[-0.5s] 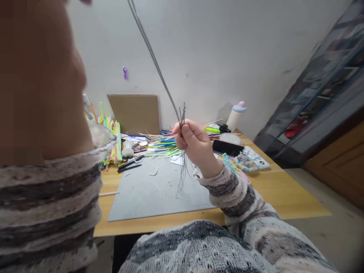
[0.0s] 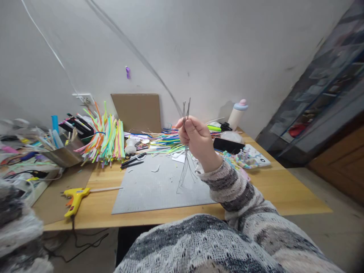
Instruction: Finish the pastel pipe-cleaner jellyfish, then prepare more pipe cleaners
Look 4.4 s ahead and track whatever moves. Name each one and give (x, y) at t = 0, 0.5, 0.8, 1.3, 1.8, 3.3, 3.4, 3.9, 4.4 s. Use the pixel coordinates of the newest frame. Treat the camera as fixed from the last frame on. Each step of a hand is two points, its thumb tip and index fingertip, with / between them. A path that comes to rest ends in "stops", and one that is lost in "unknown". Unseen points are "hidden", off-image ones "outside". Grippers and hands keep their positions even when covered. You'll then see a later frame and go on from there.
large bundle of thin grey wires: (186, 140) (193, 143) (192, 140) (182, 134) (200, 119) (179, 134) (180, 135) (178, 134) (175, 135)
small bunch of thin grey wires: hidden hidden (159, 168) (148, 174) stops
right hand: (187, 119)/(178, 127) (199, 124)/(191, 133) (197, 126)/(189, 135) (184, 126)/(175, 135) (208, 107)/(194, 114) (179, 154)/(177, 160) (179, 156)/(177, 162) (177, 159)/(175, 166) (170, 135)/(164, 136)

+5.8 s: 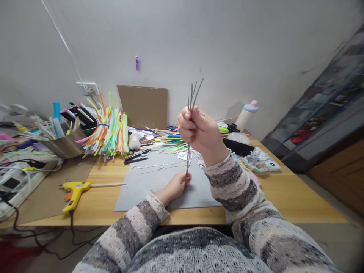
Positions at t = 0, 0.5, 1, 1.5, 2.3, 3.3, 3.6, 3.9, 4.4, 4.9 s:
large bundle of thin grey wires: (189, 127) (193, 127) (192, 126) (191, 128) (194, 129) (196, 136) (199, 138) (202, 139) (201, 141) (203, 143)
left hand: (188, 179)/(189, 182) (188, 179)/(189, 182) (188, 179)/(189, 183) (188, 179)/(189, 183) (188, 179)/(189, 183) (188, 126)/(190, 108) (195, 119)/(199, 106) (199, 118)/(196, 110) (195, 116)/(189, 109) (201, 119)/(192, 121)
right hand: (192, 103)/(188, 120) (197, 98)/(194, 119) (197, 100)/(193, 120) (187, 115)/(186, 113) (196, 109)/(188, 113) (194, 115)/(184, 118) (194, 117)/(186, 116) (197, 118)/(188, 122) (196, 119)/(188, 121) (196, 118)/(192, 127)

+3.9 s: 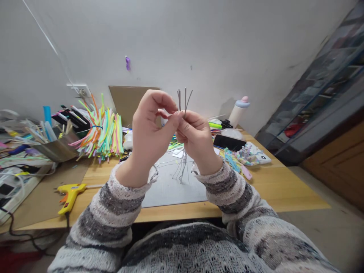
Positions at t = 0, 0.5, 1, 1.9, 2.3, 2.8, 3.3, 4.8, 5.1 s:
large bundle of thin grey wires: (184, 136) (184, 138) (186, 141) (255, 102) (187, 101) (178, 129) hidden hidden hidden
small bunch of thin grey wires: (169, 163) (169, 163) (169, 163) (169, 163) (169, 163) (169, 163) (150, 151) (175, 132) (174, 135)
single thin grey wire: hidden (177, 126) (177, 125) (161, 180) (160, 175) (158, 174) (154, 175) hidden hidden
left hand: (181, 117)/(175, 109) (176, 114)/(169, 108) (183, 118)/(174, 119) (120, 179)/(118, 181) (125, 178)/(121, 184) (127, 177)/(123, 184) (127, 177)/(123, 184) (182, 163)/(184, 163) (181, 162)/(180, 169)
right hand: (178, 116)/(172, 121) (177, 117)/(172, 120) (178, 116)/(176, 125) (258, 89)/(255, 99) (181, 99)/(182, 105) (165, 130)/(165, 131) (170, 165)/(170, 166) (180, 149)/(178, 153) (181, 147)/(179, 148)

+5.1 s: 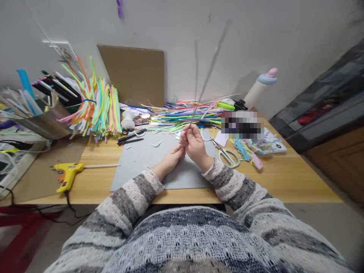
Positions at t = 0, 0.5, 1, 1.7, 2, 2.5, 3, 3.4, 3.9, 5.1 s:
small bunch of thin grey wires: (195, 110) (207, 100) (201, 109) (212, 105) (213, 114) (206, 119) (211, 120) (210, 121) (202, 132) (194, 180)
left hand: (185, 146)/(183, 153) (188, 149)/(187, 154) (184, 154)/(185, 155) (182, 155)/(184, 157) (181, 151)/(187, 149) (185, 149)/(187, 151) (183, 151)/(187, 153) (184, 150)/(186, 152) (174, 156)/(176, 159) (184, 181)/(186, 186)
right hand: (188, 129)/(185, 130) (194, 124)/(191, 126) (188, 137)/(185, 139) (190, 134)/(188, 137) (196, 128)/(196, 132) (194, 127)/(193, 133) (202, 122)/(202, 128) (202, 122)/(202, 126) (178, 150)/(179, 148) (190, 180)/(188, 187)

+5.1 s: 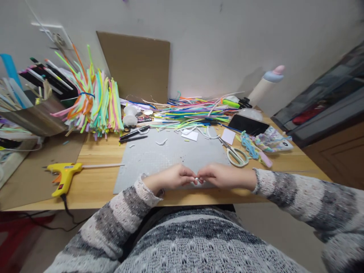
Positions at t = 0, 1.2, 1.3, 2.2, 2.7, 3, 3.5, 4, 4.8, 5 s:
small bunch of thin grey wires: (208, 180) (196, 163) (196, 163) (194, 164) (194, 159) (195, 157) (189, 159) (190, 154) (186, 159) (188, 163)
left hand: (196, 180)/(197, 186) (180, 164)/(178, 169) (181, 160)/(183, 158) (188, 164)/(191, 166) (185, 159)/(189, 162) (181, 156)/(184, 158) (183, 159)/(186, 161) (176, 153)/(177, 156) (180, 163)/(184, 162) (183, 167)/(185, 169)
right hand: (202, 180)/(199, 187) (203, 165)/(201, 169) (203, 165)/(200, 169) (197, 164)/(194, 167) (201, 161)/(195, 164) (206, 160)/(199, 161) (193, 160)/(188, 162) (201, 156)/(199, 157) (194, 162)/(188, 161) (196, 166)/(191, 168)

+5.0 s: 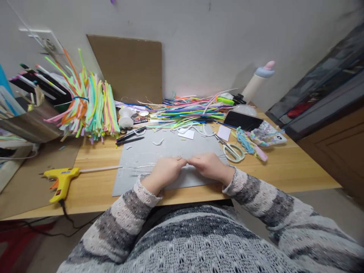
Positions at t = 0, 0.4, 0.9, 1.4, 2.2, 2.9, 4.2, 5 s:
small bunch of thin grey wires: (185, 162) (187, 158) (187, 163) (183, 162) (187, 162) (187, 163) (191, 74) (196, 86)
left hand: (180, 166)/(183, 167) (175, 162)/(179, 163) (184, 165)/(185, 165) (180, 164)/(182, 166) (177, 163)/(182, 165) (178, 163)/(182, 166) (194, 75)/(202, 80) (204, 98)/(205, 102)
right hand: (193, 164)/(188, 166) (205, 159)/(200, 159) (193, 163)/(189, 166) (193, 163)/(187, 163) (203, 164)/(211, 171) (202, 165)/(204, 168) (178, 142)/(174, 147) (181, 149)/(181, 153)

